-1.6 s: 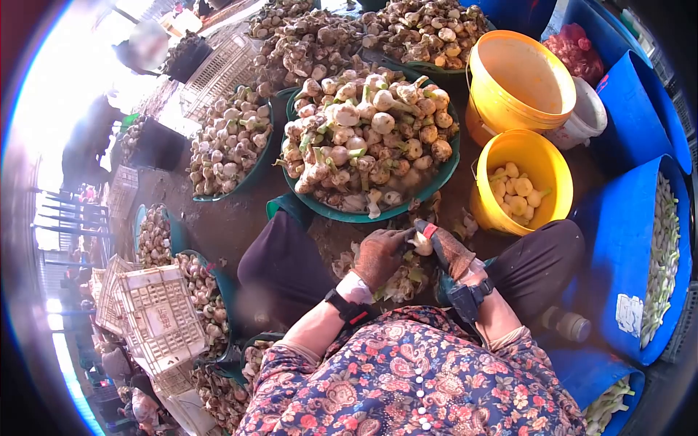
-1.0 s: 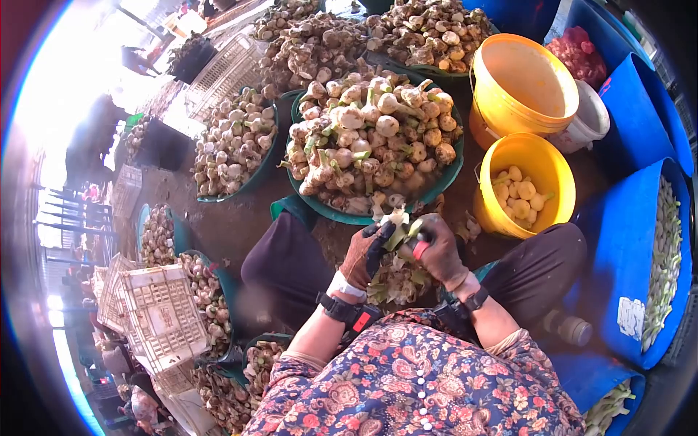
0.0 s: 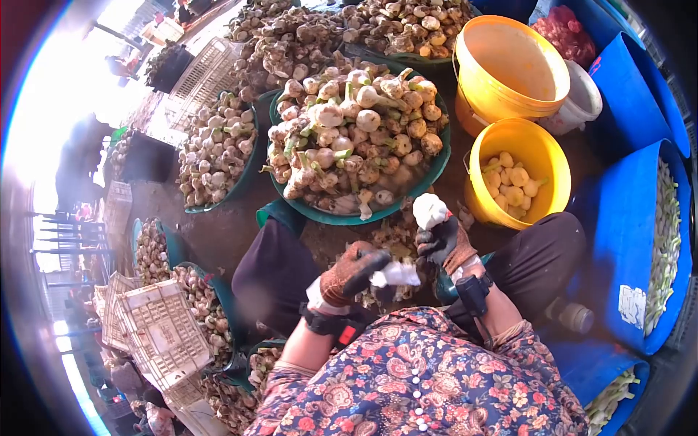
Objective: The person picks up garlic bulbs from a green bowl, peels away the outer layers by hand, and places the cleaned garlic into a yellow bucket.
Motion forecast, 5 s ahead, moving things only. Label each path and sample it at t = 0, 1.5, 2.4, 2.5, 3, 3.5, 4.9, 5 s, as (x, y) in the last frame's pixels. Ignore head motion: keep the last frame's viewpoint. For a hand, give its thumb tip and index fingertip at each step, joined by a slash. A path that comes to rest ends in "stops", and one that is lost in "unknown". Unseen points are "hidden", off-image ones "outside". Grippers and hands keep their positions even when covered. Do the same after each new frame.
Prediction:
small knife with red band: hidden (426, 232) (420, 231) (418, 233) (410, 267) (448, 213) (429, 229) (425, 232)
garlic bulb: hidden (393, 229) (403, 245) (406, 243) (382, 237) (422, 212) hidden hidden
left hand: (389, 259)/(392, 266) (404, 246)/(391, 218) (398, 245)/(392, 222) (396, 257)/(399, 234) (374, 237)/(380, 229) (370, 296)/(376, 286) (400, 252)/(388, 223) (407, 252)/(390, 223)
right hand: (439, 208)/(425, 211) (413, 221)/(404, 223) (413, 219)/(399, 237) (407, 221)/(401, 242) (395, 258)/(382, 232) (440, 199)/(435, 212) (417, 219)/(402, 230) (417, 218)/(398, 231)

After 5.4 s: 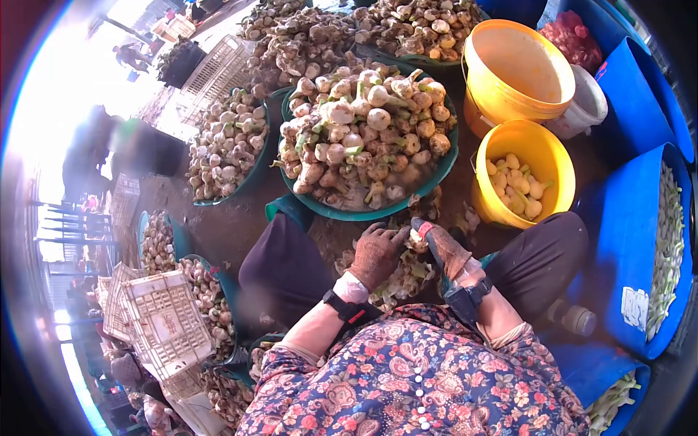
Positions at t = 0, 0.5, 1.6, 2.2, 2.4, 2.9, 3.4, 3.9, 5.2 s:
small knife with red band: (424, 229) (440, 244) (440, 215) (440, 218) (443, 214) (442, 219) (437, 222) (435, 223) (446, 208)
garlic bulb: (416, 239) (402, 238) (418, 224) (417, 222) (419, 214) (423, 219) (412, 221) (411, 230) (423, 220)
left hand: (401, 251)/(408, 230) (390, 240)/(394, 225) (400, 240)/(399, 231) (402, 221)/(409, 235) (389, 229)/(390, 249) (375, 251)/(377, 243) (416, 238)/(398, 229) (379, 225)/(368, 234) (392, 238)/(379, 234)
right hand: (415, 221)/(406, 232) (419, 242)/(404, 222) (432, 208)/(424, 210) (433, 206)/(423, 213) (438, 205)/(427, 210) (441, 212)/(425, 213) (430, 210)/(421, 225) (430, 210)/(421, 225) (442, 193)/(439, 207)

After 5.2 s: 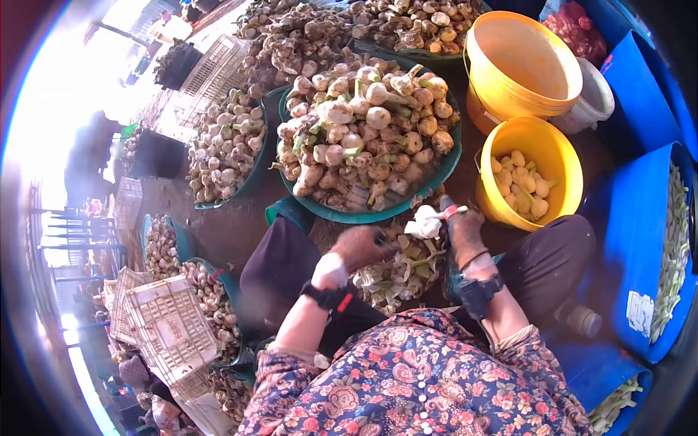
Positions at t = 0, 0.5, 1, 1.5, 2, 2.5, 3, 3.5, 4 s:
small knife with red band: (449, 211) (432, 207) (424, 232) (446, 239) (435, 256) (427, 251) (454, 222) (453, 207) (432, 224)
garlic bulb: (426, 222) (519, 66) hidden hidden hidden hidden hidden hidden hidden
garlic bulb: hidden (405, 206) (408, 235) (410, 233) (410, 241) (399, 242) (427, 219) (519, 49) hidden
left hand: (393, 244)/(380, 238) (397, 216)/(391, 207) (416, 252)/(407, 226) (423, 254)/(407, 226) (402, 242)/(405, 237) (387, 237)/(398, 236) (380, 246)/(368, 224) (368, 168)/(370, 157) (423, 242)/(410, 211)
right hand: (445, 197)/(442, 210) (424, 195)/(417, 201) (416, 222)/(416, 225) (431, 230)/(412, 236) (417, 250)/(408, 237) (416, 246)/(414, 237) (438, 218)/(431, 212) (442, 188)/(427, 195) (419, 210)/(418, 221)

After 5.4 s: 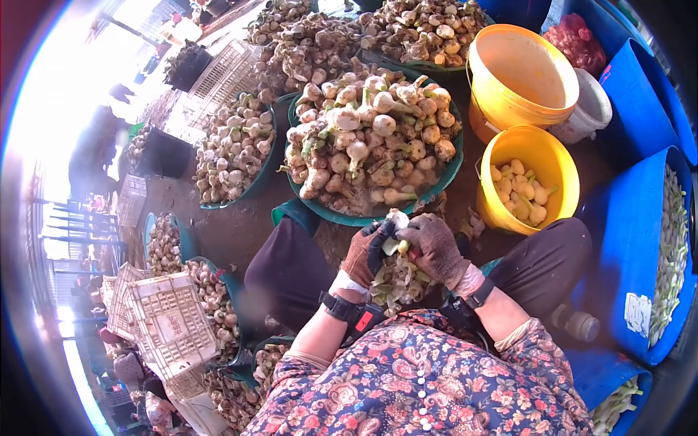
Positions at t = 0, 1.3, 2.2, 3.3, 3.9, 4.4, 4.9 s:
small knife with red band: (412, 254) (467, 206) (437, 215) (442, 251) (472, 209) (488, 200) (434, 228)
garlic bulb: (396, 227) (446, 207) hidden hidden hidden hidden hidden
garlic bulb: hidden hidden (417, 216) (411, 235) (449, 212) (546, 142) hidden
left hand: (386, 226)/(396, 224) (329, 274)/(335, 266) (424, 226)/(415, 205) (399, 234)/(405, 226) (385, 302)/(385, 290) (405, 200)/(392, 198) (428, 243)/(412, 224)
right hand: (411, 244)/(402, 229) (460, 194)/(445, 203) (428, 201)/(424, 210) (425, 244)/(413, 223) (466, 195)/(457, 210) (489, 179)/(450, 186) (421, 221)/(425, 224)

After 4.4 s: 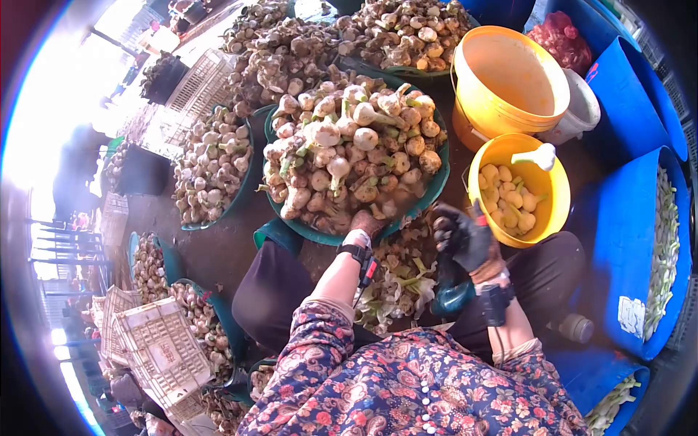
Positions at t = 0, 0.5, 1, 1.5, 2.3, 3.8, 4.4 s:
small knife with red band: (480, 220) (423, 251) (427, 262) (430, 258) (427, 260) (507, 186) (437, 231)
garlic bulb: hidden (403, 250) (403, 262) (412, 264) (407, 259) (514, 29) hidden
left hand: (390, 215)/(376, 213) (418, 267)/(401, 248) (418, 276)/(401, 252) (408, 274)/(403, 250) (387, 264)/(393, 262) (376, 193)/(349, 183) (388, 209)/(368, 202)
right hand: (480, 198)/(439, 206) (410, 245)/(414, 247) (412, 255)/(409, 253) (417, 249)/(409, 269) (418, 256)/(415, 248) (502, 162)/(461, 164) (429, 215)/(416, 227)

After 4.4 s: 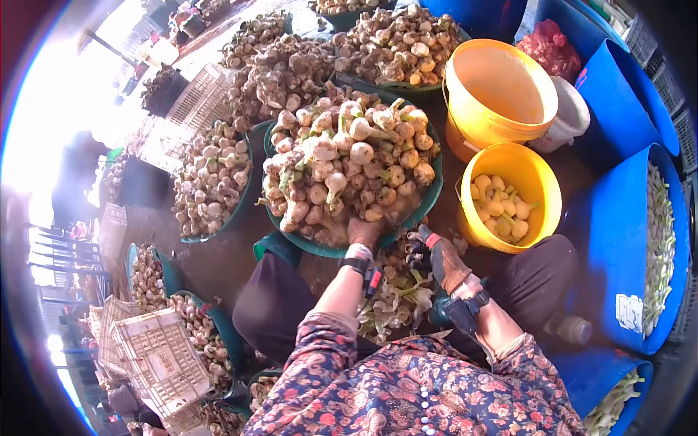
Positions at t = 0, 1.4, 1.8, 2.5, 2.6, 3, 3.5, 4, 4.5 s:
small knife with red band: (432, 240) (428, 252) (432, 269) (451, 233) (439, 237) (447, 231) (459, 224) (422, 247) (429, 247)
garlic bulb: hidden (419, 281) (403, 272) (435, 252) (422, 255) (439, 241) (504, 191) stops
left hand: (384, 221)/(364, 214) (408, 278)/(400, 251) (379, 259)/(384, 250) (378, 309)/(374, 281) (410, 291)/(396, 250) (380, 280)/(383, 275) (376, 207)/(366, 191) (413, 258)/(406, 239) (409, 260)/(404, 242)
right hand: (423, 225)/(412, 237) (419, 245)/(412, 258) (411, 273)/(399, 246) (441, 224)/(428, 232) (430, 229)/(419, 238) (442, 228)/(421, 239) (457, 205)/(428, 219) (413, 236)/(410, 245) (422, 235)/(406, 252)

